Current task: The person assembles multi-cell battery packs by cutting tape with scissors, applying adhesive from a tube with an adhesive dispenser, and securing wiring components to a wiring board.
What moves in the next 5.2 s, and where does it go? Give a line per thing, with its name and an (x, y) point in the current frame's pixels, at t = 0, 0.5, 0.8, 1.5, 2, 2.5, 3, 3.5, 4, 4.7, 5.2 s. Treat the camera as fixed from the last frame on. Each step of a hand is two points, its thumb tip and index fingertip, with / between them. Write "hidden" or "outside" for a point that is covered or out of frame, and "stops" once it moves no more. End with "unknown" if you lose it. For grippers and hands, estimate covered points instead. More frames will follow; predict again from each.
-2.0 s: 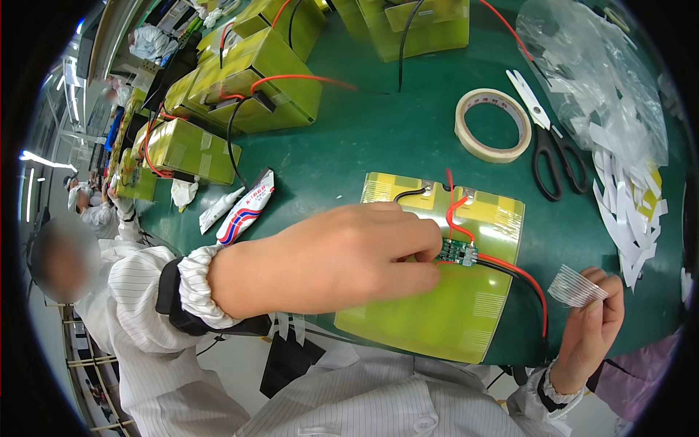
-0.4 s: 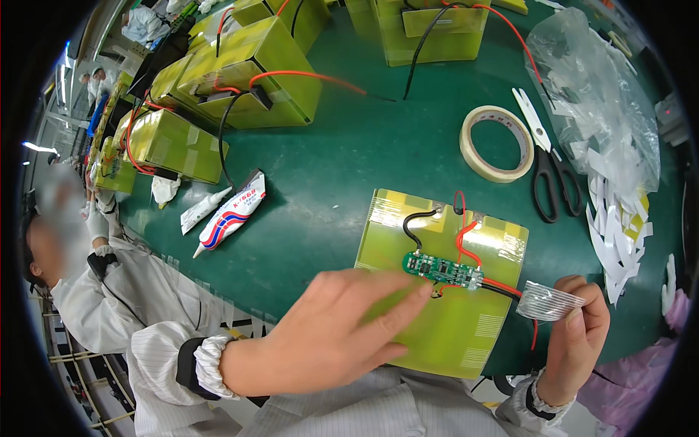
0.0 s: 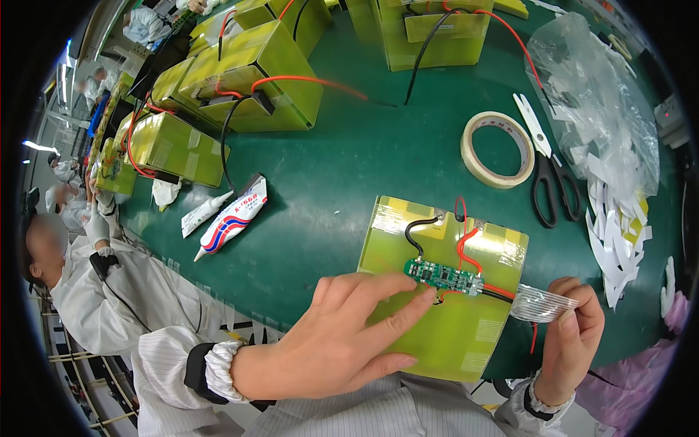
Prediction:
clear striped filament tape strip: (542, 305) (536, 298) (533, 295) (507, 303) (499, 291) (481, 287) (449, 311) (433, 306) (431, 293) stops
left hand: (407, 362)/(423, 296) (405, 352)/(432, 303) (407, 359)/(430, 306) (423, 394)/(431, 310) (430, 396)/(430, 304) (425, 392)/(439, 303) (409, 314)/(402, 295) (402, 314)/(385, 309) (404, 293)/(389, 289) (400, 288)/(387, 291) (402, 286)/(385, 290)
right hand: (565, 316)/(560, 311) (560, 306)/(556, 304) (557, 303)/(552, 301) (528, 317)/(531, 312) (520, 308)/(522, 303) (502, 306)/(504, 303) (469, 324)/(479, 319) (463, 319)/(473, 319) (461, 300)/(478, 319) (462, 295)/(481, 315) (457, 295)/(474, 311)

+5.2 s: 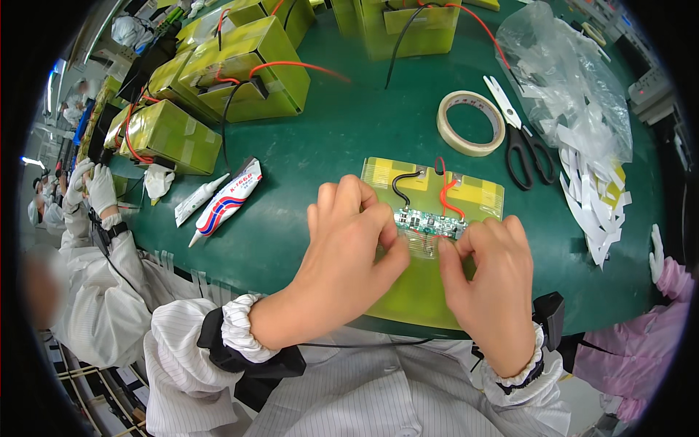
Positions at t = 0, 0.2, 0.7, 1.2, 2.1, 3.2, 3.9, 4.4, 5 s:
yellow-green battery pack with exposed circuit board: (430, 243) (430, 245) (427, 244) (429, 243) (429, 245) (417, 241) (405, 250) (409, 249) (400, 244)
left hand: (394, 244)/(379, 248) (395, 244)/(380, 248) (377, 242)/(366, 235) (432, 348)/(428, 247) (448, 323)/(438, 249) (450, 306)/(437, 240) (328, 344)/(296, 307) (224, 275)/(207, 252) (249, 215)/(230, 186)
right hand: (447, 250)/(465, 262) (447, 249)/(466, 261) (447, 248)/(465, 259) (451, 248)/(463, 252) (489, 276)/(478, 239) (480, 264)/(462, 234) (422, 305)/(439, 244) (416, 303)/(435, 252) (414, 301)/(431, 252)

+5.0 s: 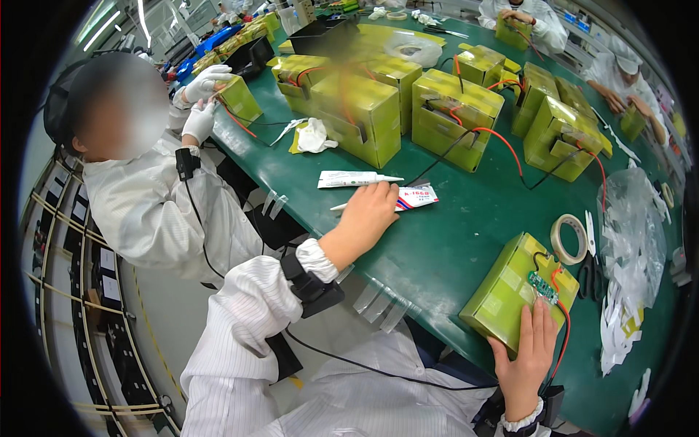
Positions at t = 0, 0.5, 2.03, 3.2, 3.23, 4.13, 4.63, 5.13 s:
large Kafuter adhesive tube with red and blue stripes: (398, 200) (403, 204) (520, 347) (540, 312) (539, 311) (578, 330) (594, 337) (607, 330)
left hand: (393, 218)/(395, 187) (390, 216)/(399, 192) (519, 340)/(531, 332) (553, 323)/(546, 286) (551, 322)/(544, 284) (586, 338)/(585, 317) (593, 333)/(597, 337) (590, 353)/(589, 336)
right hand: (495, 341)/(530, 307) (490, 338)/(525, 306) (523, 371)/(491, 373) (534, 358)/(506, 345) (533, 357)/(505, 345) (605, 370)/(591, 334) (628, 355)/(620, 327) (645, 340)/(633, 302)

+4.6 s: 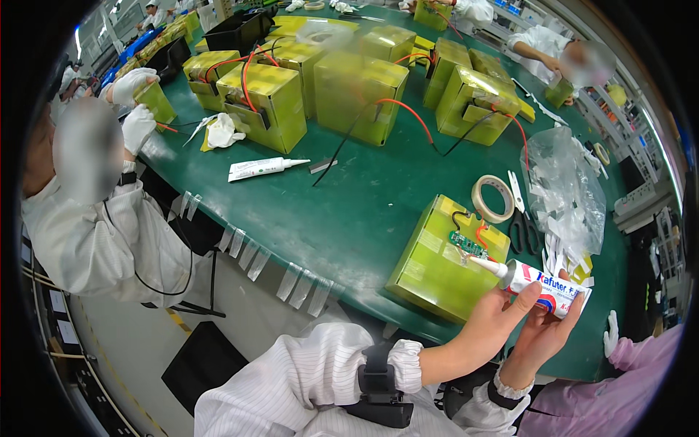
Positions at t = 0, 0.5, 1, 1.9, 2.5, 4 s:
large Kafuter adhesive tube with red and blue stripes: (540, 287) (552, 278) (540, 231) (534, 217) (535, 217) (539, 221)
left hand: (535, 283)/(542, 287) (537, 302)/(534, 287) (427, 360)/(452, 311) unknown
right hand: (584, 299)/(567, 274) (600, 282)/(576, 248) (588, 210)/(563, 204) (578, 181)/(552, 185) (582, 184)/(554, 189) (581, 197)/(557, 196)

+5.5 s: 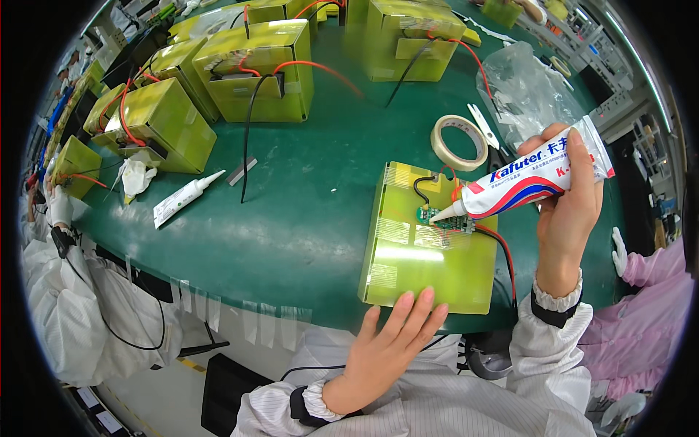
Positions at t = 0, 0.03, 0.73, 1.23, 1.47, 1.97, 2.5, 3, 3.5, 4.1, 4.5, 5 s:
large Kafuter adhesive tube with red and blue stripes: (529, 179) (529, 179) (545, 185) (548, 197) (551, 211) (550, 218) (548, 217) (551, 213) (551, 211) (555, 218) (562, 213) (563, 207)
right hand: (579, 134)/(546, 131) (579, 133)/(545, 132) (590, 141)/(562, 138) (594, 160)/(571, 158) (597, 176)/(578, 167) (593, 191)/(578, 181) (592, 188)/(573, 182) (595, 182)/(577, 172) (596, 182)/(578, 174) (598, 190)/(583, 184) (605, 182)/(588, 174) (607, 173)/(589, 166)

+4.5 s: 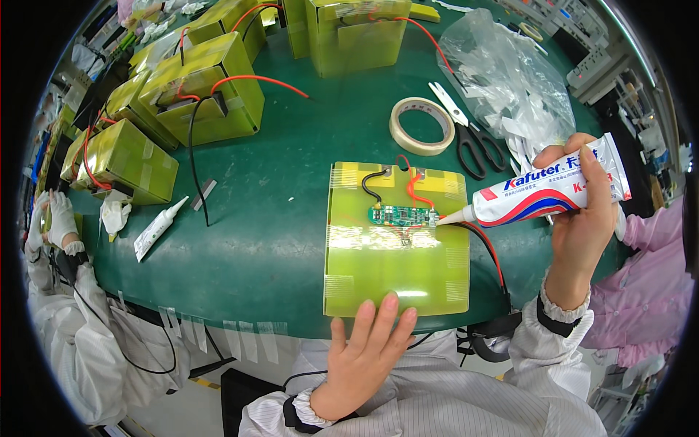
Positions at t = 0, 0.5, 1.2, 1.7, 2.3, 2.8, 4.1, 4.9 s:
large Kafuter adhesive tube with red and blue stripes: (542, 190) (541, 184) (546, 190) (545, 183) (542, 177) (538, 174) (537, 183) (543, 186)
right hand: (590, 148)/(569, 142) (591, 138)/(567, 132) (596, 146)/(574, 137) (592, 139)/(568, 129) (587, 130)/(563, 125) (583, 133)/(560, 125) (582, 147)/(562, 142) (599, 152)/(576, 137)

